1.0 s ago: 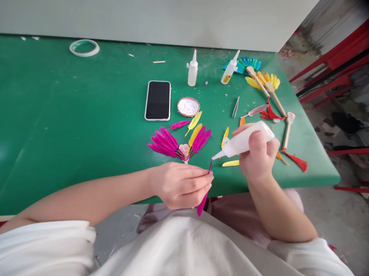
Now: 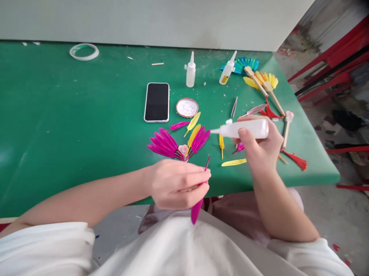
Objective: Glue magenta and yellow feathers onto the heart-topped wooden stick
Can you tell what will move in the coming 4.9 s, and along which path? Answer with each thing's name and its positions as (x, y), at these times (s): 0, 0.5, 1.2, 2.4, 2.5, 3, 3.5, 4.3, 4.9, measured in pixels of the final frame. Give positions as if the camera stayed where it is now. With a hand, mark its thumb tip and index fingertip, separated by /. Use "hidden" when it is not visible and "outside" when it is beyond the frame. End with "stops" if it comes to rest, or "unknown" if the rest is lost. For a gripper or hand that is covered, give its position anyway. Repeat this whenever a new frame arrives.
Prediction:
white squeeze glue bottle: (243, 130) (248, 123) (232, 129) stops
magenta feather: (199, 196) (185, 134) (187, 135) stops
left hand: (201, 193)/(203, 197) (190, 133)/(187, 132) (192, 136)/(192, 122) (190, 135)/(195, 121) stops
right hand: (240, 129)/(242, 124) (251, 123)/(244, 122) (225, 136)/(234, 127) (183, 172)/(184, 155) stops

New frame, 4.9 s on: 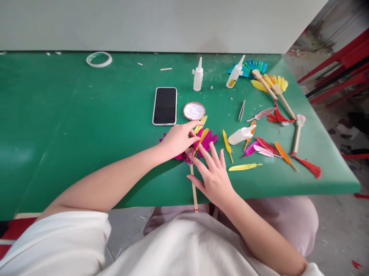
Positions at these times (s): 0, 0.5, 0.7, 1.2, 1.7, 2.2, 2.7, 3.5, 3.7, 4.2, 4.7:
left hand: (199, 138)/(204, 125) (199, 138)/(205, 125) (199, 139)/(205, 124) (199, 139)/(205, 125) (199, 139)/(205, 125) (197, 129)/(199, 116) (199, 135)/(204, 120) (198, 133)/(205, 118) (196, 130)/(202, 117) (195, 129)/(200, 118) (196, 131)/(197, 130)

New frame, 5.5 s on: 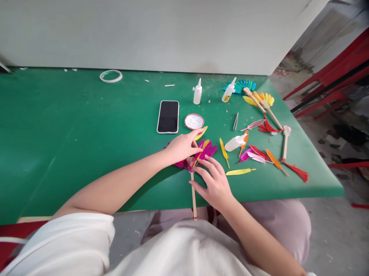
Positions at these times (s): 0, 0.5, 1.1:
magenta feather: (199, 148) (200, 151) (188, 140)
heart-topped wooden stick with feathers: (191, 166) (193, 171) (212, 161)
left hand: (203, 151)/(205, 129) (203, 155)/(203, 154) (189, 115)/(196, 115)
right hand: (193, 180)/(195, 169) (190, 184)/(193, 183) (209, 171)/(215, 175)

